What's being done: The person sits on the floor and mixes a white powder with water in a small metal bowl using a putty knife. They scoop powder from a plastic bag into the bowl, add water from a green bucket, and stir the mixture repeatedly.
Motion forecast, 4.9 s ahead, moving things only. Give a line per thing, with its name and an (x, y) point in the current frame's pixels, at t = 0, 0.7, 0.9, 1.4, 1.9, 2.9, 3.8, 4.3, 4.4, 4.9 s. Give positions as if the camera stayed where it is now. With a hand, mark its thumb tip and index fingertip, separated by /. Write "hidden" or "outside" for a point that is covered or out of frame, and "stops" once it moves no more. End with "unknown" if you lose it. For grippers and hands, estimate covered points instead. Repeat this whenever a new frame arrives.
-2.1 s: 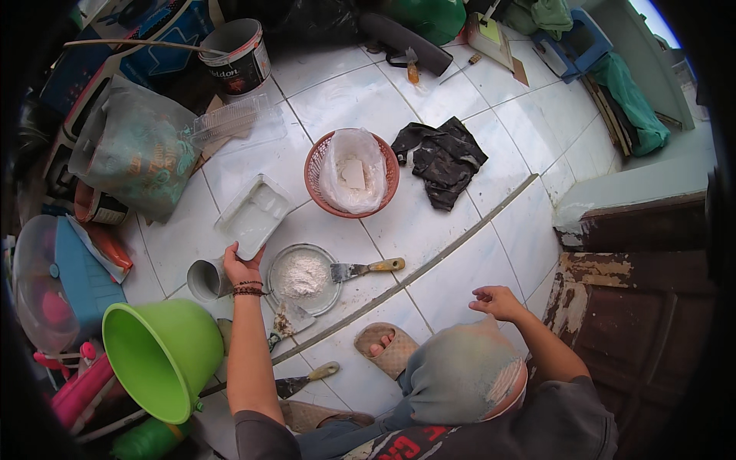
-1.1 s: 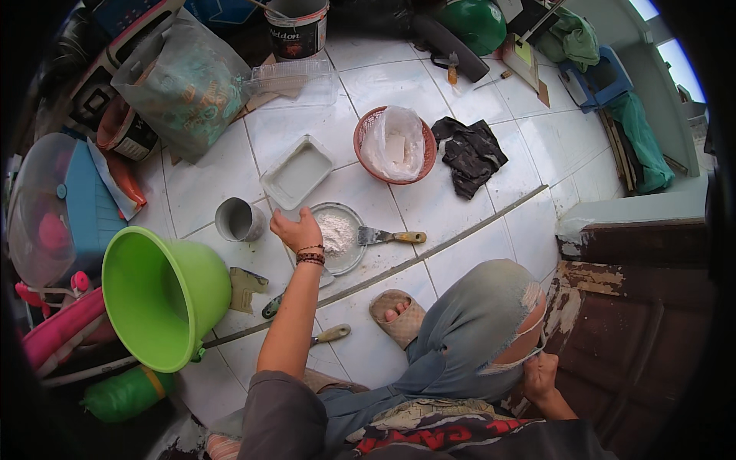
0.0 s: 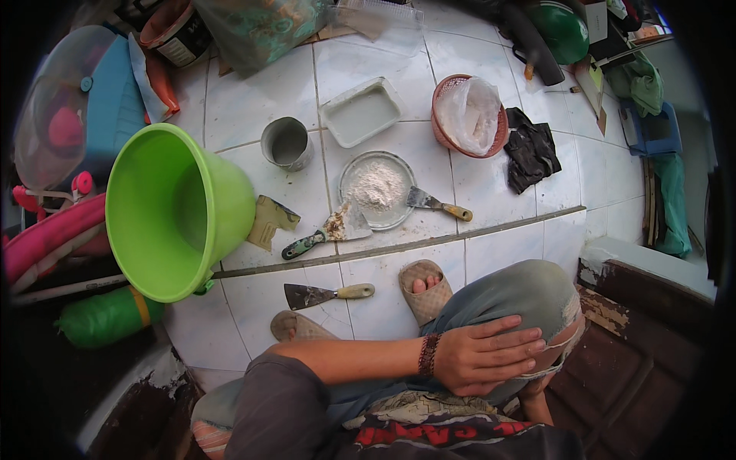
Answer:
clear rectangular plastic tub: (361, 112) (361, 112) (361, 112) (361, 112) (361, 112) (359, 112) (362, 117) (364, 114) (366, 116) (375, 128)
narrow putty knife with yellow handle: (439, 205) (439, 205) (435, 204) (431, 198) (431, 207) (435, 208) (434, 214) (434, 206) (432, 204) (420, 205)
left hand: (495, 382)/(530, 359) (327, 196)/(319, 184) (315, 224)/(310, 211) (315, 234)/(310, 224) (333, 168)/(324, 164) (325, 132)/(318, 132) (344, 99)/(337, 93) (336, 97)/(333, 94) (337, 97)/(334, 94) (340, 109)/(336, 104)
right hand: (531, 373)/(519, 343) (470, 243)/(473, 226) (450, 220)/(450, 202) (442, 217)/(445, 202) (438, 223)/(439, 207) (448, 223)/(446, 215) (444, 234)/(442, 225) (445, 226)/(444, 216) (443, 223)/(443, 211) (430, 220)/(430, 204)

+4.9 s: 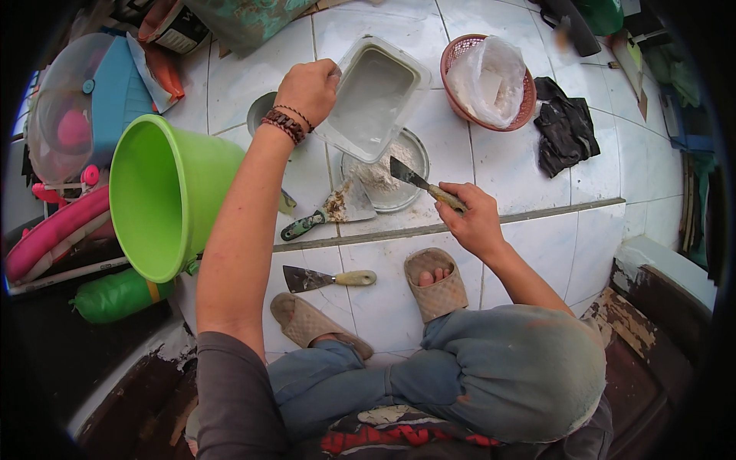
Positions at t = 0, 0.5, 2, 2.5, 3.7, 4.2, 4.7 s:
narrow putty knife with yellow handle: (427, 186) (416, 175) (396, 170) (419, 187) (433, 179) (438, 177) (439, 176)
left hand: (334, 78)/(332, 74) (327, 78)/(323, 74) (330, 82)/(327, 79) (326, 83)/(324, 80) (324, 85)/(320, 84) unknown
right hand: (442, 204)/(443, 186) (428, 190)/(427, 171) (419, 185)/(404, 175) (437, 202)/(430, 185) (444, 194)/(447, 182) (447, 191)/(450, 180) unknown

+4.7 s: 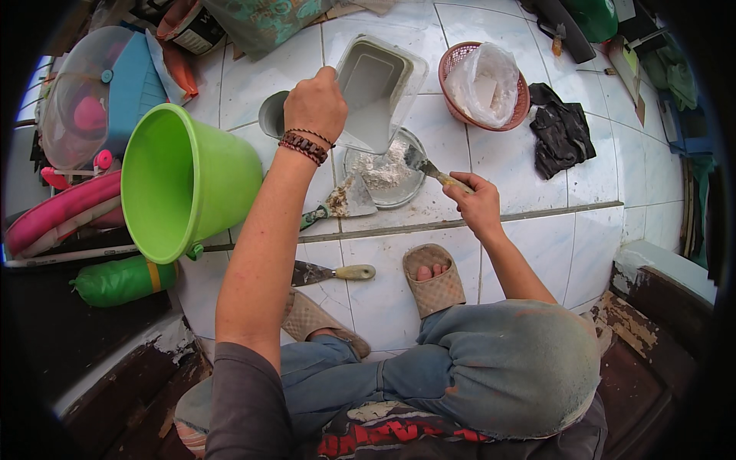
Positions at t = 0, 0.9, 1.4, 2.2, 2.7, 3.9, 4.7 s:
clear rectangular plastic tub: (375, 92) (378, 89) (377, 88) (376, 85) (374, 85) (364, 81) (354, 71)
narrow putty knife with yellow handle: (437, 174) (440, 172) (441, 172) (442, 171) (443, 170) (443, 179) (407, 142)

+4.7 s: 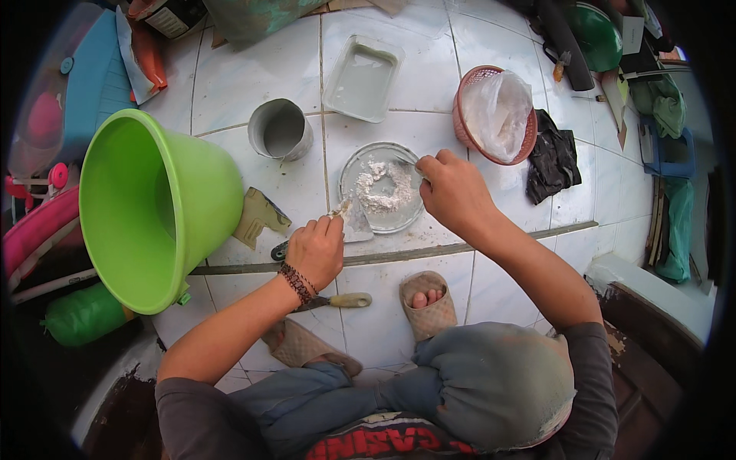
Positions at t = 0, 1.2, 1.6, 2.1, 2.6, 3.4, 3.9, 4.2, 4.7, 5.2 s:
narrow putty knife with yellow handle: (420, 170) (402, 176) (396, 178) (393, 181) (382, 183) (392, 177) (403, 184) (401, 172) (391, 185) (400, 176)
wide crusty scraper with green-black handle: (337, 223) (332, 228) (331, 224) (322, 224) (325, 222) stops
left hand: (338, 233)/(339, 220) (308, 261)/(299, 252) (311, 256)/(300, 244) (303, 255)/(293, 240) (305, 250)/(294, 235) (308, 247)/(300, 232) stops
right hand: (431, 184)/(429, 175) (414, 195)/(403, 186) (409, 194)/(396, 182) (406, 198)/(395, 191) (400, 200)/(384, 197) (410, 196)/(399, 185) (420, 203)/(410, 190) (412, 191)/(401, 178) (406, 205)/(395, 194) (411, 200)/(402, 189)

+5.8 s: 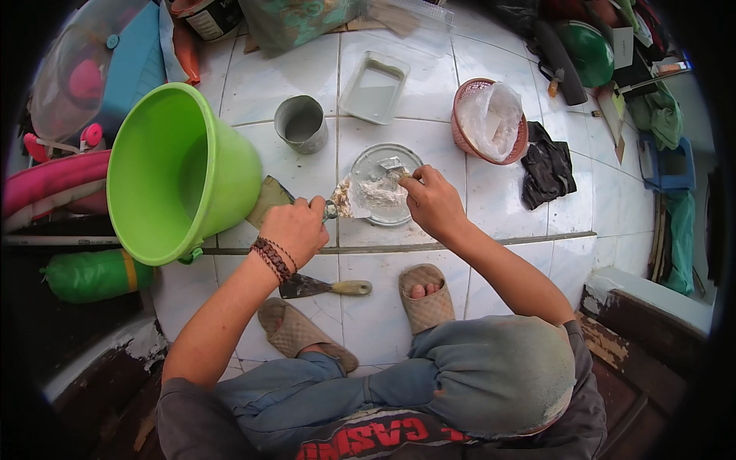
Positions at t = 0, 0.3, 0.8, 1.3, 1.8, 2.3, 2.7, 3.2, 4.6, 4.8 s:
narrow putty knife with yellow handle: (403, 172) (409, 171) (409, 182) (429, 170) (426, 172) (413, 185) (412, 193) (405, 168) (388, 192) (394, 188)
wide crusty scraper with green-black handle: (339, 202) (341, 198) (319, 205) (321, 201) (321, 197) (329, 190) stops
left hand: (319, 228)/(311, 212) (321, 226)/(312, 210) (300, 236)/(291, 213) (313, 217)/(305, 202) (333, 194)/(320, 185) (343, 188)/(331, 184) stops
right hand: (412, 196)/(402, 185) (417, 193)/(408, 183) (419, 199)/(410, 186) (436, 175)/(434, 164) (432, 172)/(436, 167) (423, 177)/(431, 173) (425, 180)/(430, 176) (415, 174)/(403, 165) (409, 200)/(392, 205) (415, 198)/(399, 205)

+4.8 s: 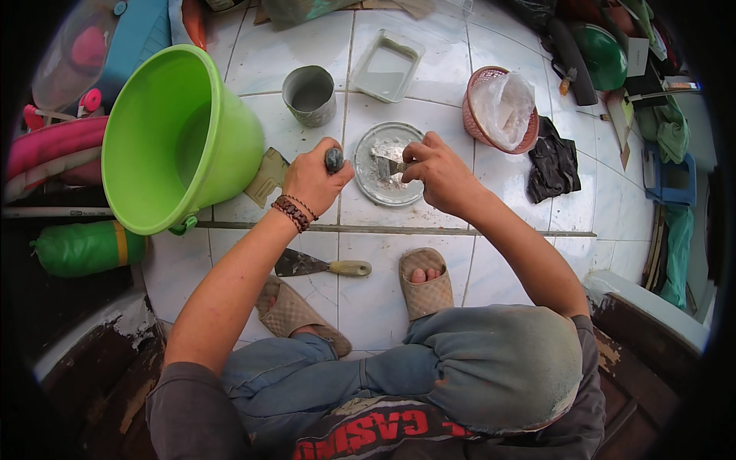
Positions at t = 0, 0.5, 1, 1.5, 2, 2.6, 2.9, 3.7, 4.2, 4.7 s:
narrow putty knife with yellow handle: (401, 167) (414, 166) (428, 168) (422, 166) (435, 175) (410, 148) (420, 143) (455, 167) (445, 170) (440, 173)
wide crusty scraper with green-black handle: (335, 162) (335, 161) (335, 161) (332, 162) (318, 171) (310, 186) (323, 195) (304, 212) (310, 205) (308, 203)
left hand: (348, 164)/(336, 157) (347, 163)/(336, 157) (348, 164)/(337, 156) (346, 164)/(336, 157) (325, 176)/(316, 167) (309, 192)/(303, 186) (323, 199)/(316, 191) (280, 232)/(263, 228) (310, 222)/(304, 211) (349, 205)/(346, 208)
right hand: (422, 179)/(405, 184) (441, 174)/(421, 177) (455, 176)/(434, 174) (445, 177)/(427, 175) (448, 189)/(438, 177) (419, 151)/(419, 143) (427, 147)/(431, 145) (469, 169)/(469, 165) (455, 172)/(456, 166) (455, 175)/(453, 170)

